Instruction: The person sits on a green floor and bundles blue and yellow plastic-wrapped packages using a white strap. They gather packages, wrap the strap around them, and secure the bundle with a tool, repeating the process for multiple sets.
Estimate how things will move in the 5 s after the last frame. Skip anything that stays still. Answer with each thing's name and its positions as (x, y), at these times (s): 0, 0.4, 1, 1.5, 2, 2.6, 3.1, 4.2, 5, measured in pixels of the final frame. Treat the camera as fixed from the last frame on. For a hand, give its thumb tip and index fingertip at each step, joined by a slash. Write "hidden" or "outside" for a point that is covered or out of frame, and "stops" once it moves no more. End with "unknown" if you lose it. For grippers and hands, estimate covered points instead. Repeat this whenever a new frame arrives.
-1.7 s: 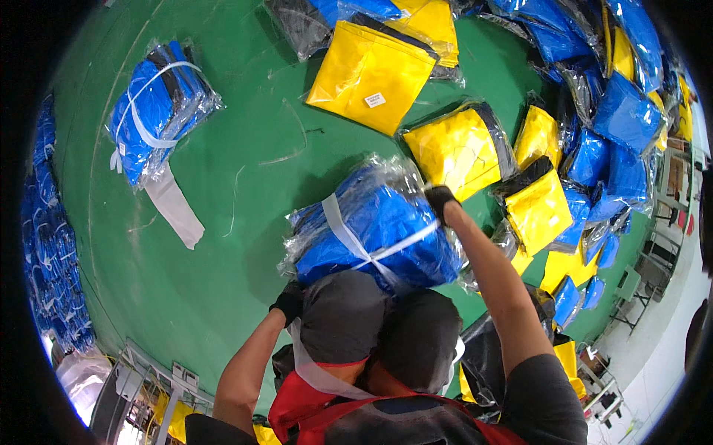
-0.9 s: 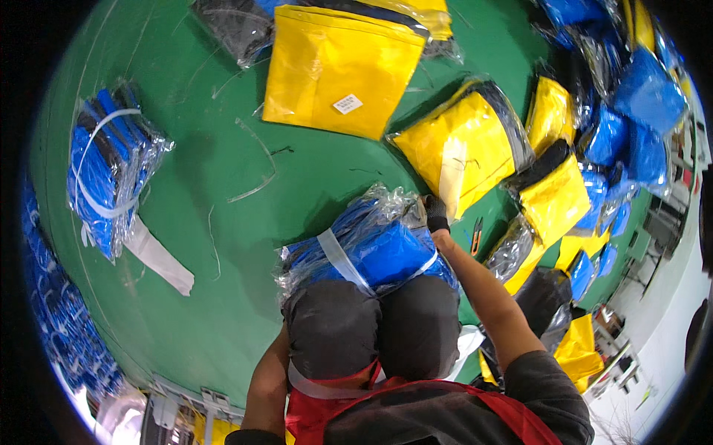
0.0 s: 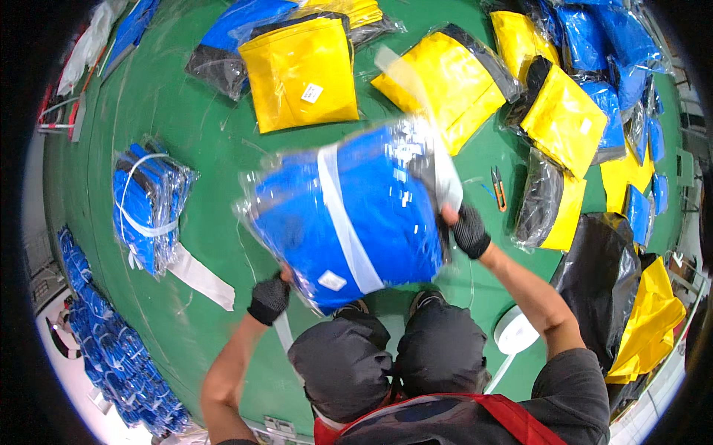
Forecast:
bundle of blue packages: (348, 217) (366, 227) (367, 201) stops
white strap: (446, 178) (414, 397) (367, 343) (381, 351) (388, 299) (383, 271) (389, 289) (371, 323) (369, 280)
left hand: (284, 287)/(285, 268) (299, 330)/(300, 326) (268, 268)/(271, 273) (308, 275)/(295, 269) (338, 198)/(337, 191) (334, 201)/(329, 198) (275, 270)/(258, 247) (299, 248)/(306, 252) (222, 219)/(231, 222)
right hand: (440, 210)/(437, 213) (437, 274)/(441, 259) (445, 187)/(442, 215) (402, 224)/(403, 231) (343, 177)/(343, 172) (343, 188)/(362, 188) (364, 172)/(371, 182) (284, 258)/(286, 257) (299, 267)/(301, 266)

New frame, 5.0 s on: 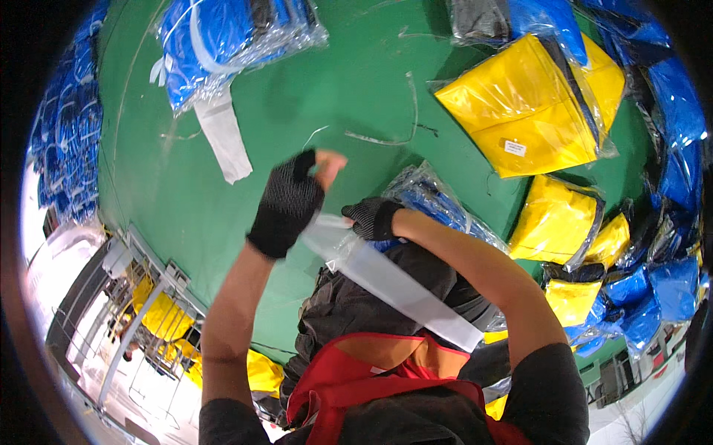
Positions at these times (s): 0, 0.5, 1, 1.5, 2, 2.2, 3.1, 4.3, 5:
white strap: (396, 287) (428, 268) (406, 282) (412, 285) (426, 269) (406, 272) (391, 286) (387, 267) (415, 297)
left hand: (350, 176)/(350, 176) (343, 165)/(363, 191) (361, 202)/(366, 211) (362, 192)/(362, 199) (366, 209)/(372, 213) (355, 212)/(365, 208) (341, 285)/(348, 267) (364, 229)/(367, 216) (364, 219)/(366, 205)
right hand: (345, 223)/(344, 218) (363, 223)/(367, 220) (366, 217)/(372, 211) (358, 224)/(358, 220) (371, 198)/(380, 213) (357, 218)/(368, 214) (362, 230)/(377, 230) (364, 229)/(369, 220) (357, 245)/(366, 246)

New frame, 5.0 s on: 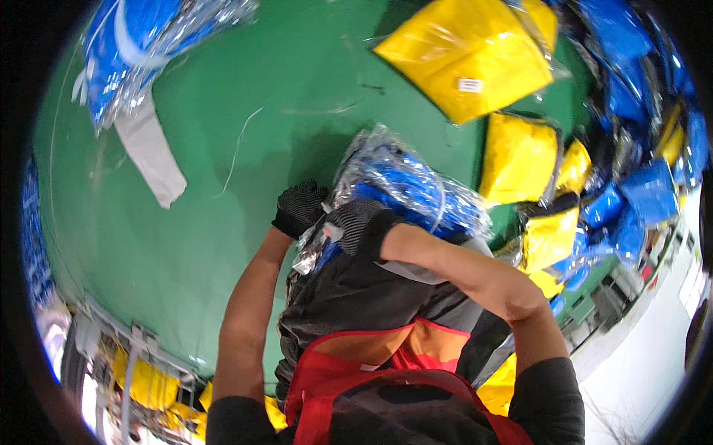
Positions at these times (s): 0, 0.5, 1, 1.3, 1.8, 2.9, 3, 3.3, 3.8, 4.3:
bundle of blue packages: (403, 191) (403, 191) (392, 215) (411, 232) (406, 247) stops
white strap: (407, 271) (436, 249) (373, 307) (373, 307) (299, 216) (299, 290) (299, 290) (298, 287) (301, 293) (297, 289)
orange-handled snips: hidden (496, 256) (496, 256) hidden hidden (325, 273) (324, 273) (313, 274) (318, 275) (321, 281)
left hand: (322, 207)/(321, 191) (385, 226)/(379, 212) (407, 258)/(410, 239) (390, 234)/(393, 202) (288, 236)/(288, 193) (282, 237)/(280, 230) (280, 237)/(279, 230) (275, 229)/(277, 225) (280, 239)/(283, 231) (279, 241)/(278, 236)
right hand: (326, 229)/(335, 229) (455, 255)/(452, 243) (415, 262)/(441, 249) (477, 227)/(492, 229) (479, 211)/(476, 208) (320, 234)/(309, 255) (321, 231)/(309, 254) (308, 233)/(299, 255) (310, 230)/(299, 254) (310, 226)/(298, 251)

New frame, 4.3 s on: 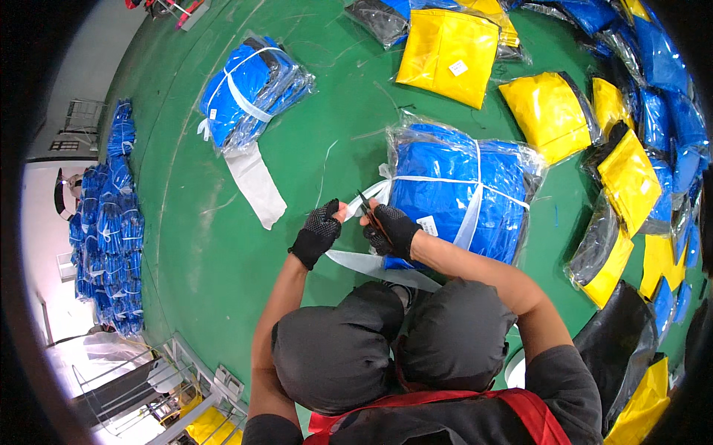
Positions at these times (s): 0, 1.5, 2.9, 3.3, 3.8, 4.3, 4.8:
bundle of blue packages: (462, 195) (279, 129) hidden hidden hidden hidden hidden
white strap: (365, 265) (338, 209) (556, 254) (655, 345) (648, 231) (517, 209) (556, 220)
orange-handled snips: (371, 214) (386, 122) (526, 349) (567, 364) (638, 383) (571, 367) (575, 386)
left hand: (345, 211)/(348, 216) (297, 187)/(271, 160) (452, 64)/(453, 59) (524, 6)/(514, 4) outside (496, 130)/(509, 125) (507, 231)/(511, 201)
right hand: (371, 197)/(364, 224) (381, 126)/(386, 128) (549, 341)/(529, 339) (621, 399)/(620, 397) (625, 380)/(623, 364) (561, 360)/(561, 365) (573, 344)/(573, 347)

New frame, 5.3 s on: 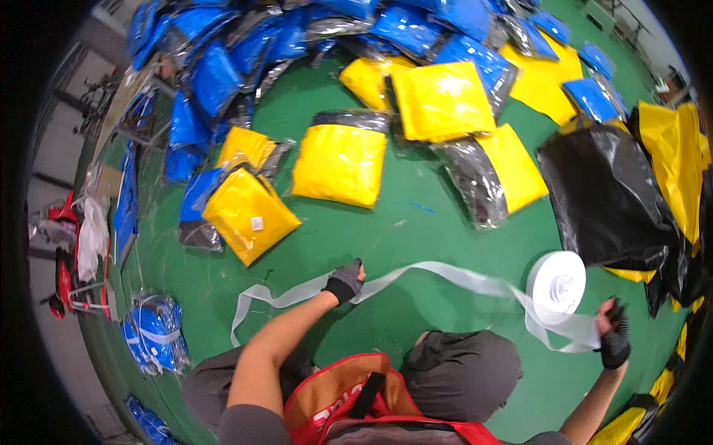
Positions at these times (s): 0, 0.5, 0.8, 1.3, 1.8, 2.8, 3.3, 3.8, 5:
white strap: (429, 267) (370, 268) (336, 261) (347, 246) (379, 254) (436, 218) stops
orange-handled snips: (615, 311) hidden hidden hidden (569, 140) (428, 162) stops
yellow wrapped package: (250, 215) (250, 215) (250, 215) (250, 215) (250, 215) (262, 206) (353, 249) (342, 260) hidden
yellow wrapped package: (340, 159) (340, 159) (340, 159) (340, 159) (340, 159) (340, 159) (340, 159) (340, 159) (333, 251)
left hand: (365, 276)/(360, 270) (294, 306)/(287, 287) (228, 286)/(228, 284) (191, 296)/(186, 274) (358, 287)/(357, 259) (227, 237)/(225, 230) (317, 305)/(313, 299) (267, 299)/(261, 282) (302, 295)/(301, 288)

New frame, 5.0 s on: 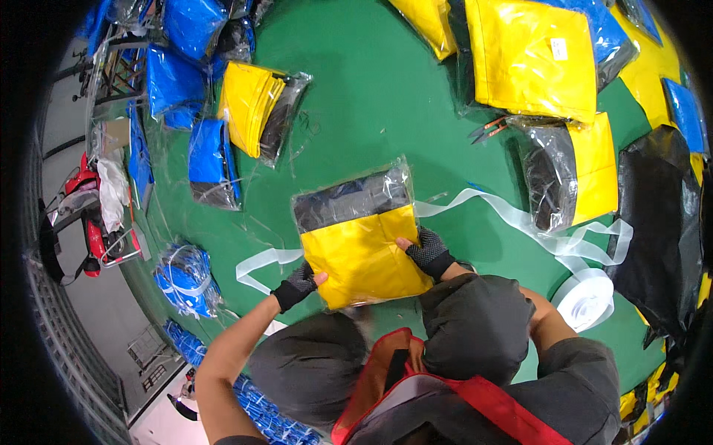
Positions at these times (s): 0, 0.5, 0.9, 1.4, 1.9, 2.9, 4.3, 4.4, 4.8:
orange-handled snips: (489, 130) (489, 130) (489, 130) (489, 130) hidden hidden (494, 111) (499, 115) (499, 115)
yellow wrapped package: (360, 239) (375, 223) (392, 224) (417, 219) (417, 219) (417, 219) hidden hidden hidden
yellow wrapped package: (568, 172) (568, 172) (568, 172) (572, 173) (580, 139) (531, 90) (374, 243) stops
yellow wrapped package: (529, 58) (529, 58) (529, 58) (529, 58) (484, 19) (585, 61) (358, 188) stops
yellow wrapped package: (260, 109) (260, 109) (260, 109) (260, 109) (260, 109) (260, 109) (260, 109) (259, 97) (275, 89)
yellow wrapped package: (429, 22) (429, 22) (429, 22) (429, 22) (429, 22) (429, 22) (429, 22) (429, 22) (405, 39)
left hand: (326, 276)/(325, 258) (362, 222)/(359, 188) (355, 214)/(369, 196) (459, 159)/(465, 147) (518, 68)/(542, 68) (555, 23)/(538, 19) (259, 201)/(266, 196) (246, 150)/(263, 145) (285, 125)/(290, 121)
right hand: (400, 240)/(399, 230) (402, 244)/(408, 229) (409, 252)/(432, 233) (592, 212)/(585, 227) (555, 201)/(566, 191) (596, 118)/(569, 93) (466, 115)/(473, 124) (487, 56)/(484, 64) (439, 68)/(438, 65)

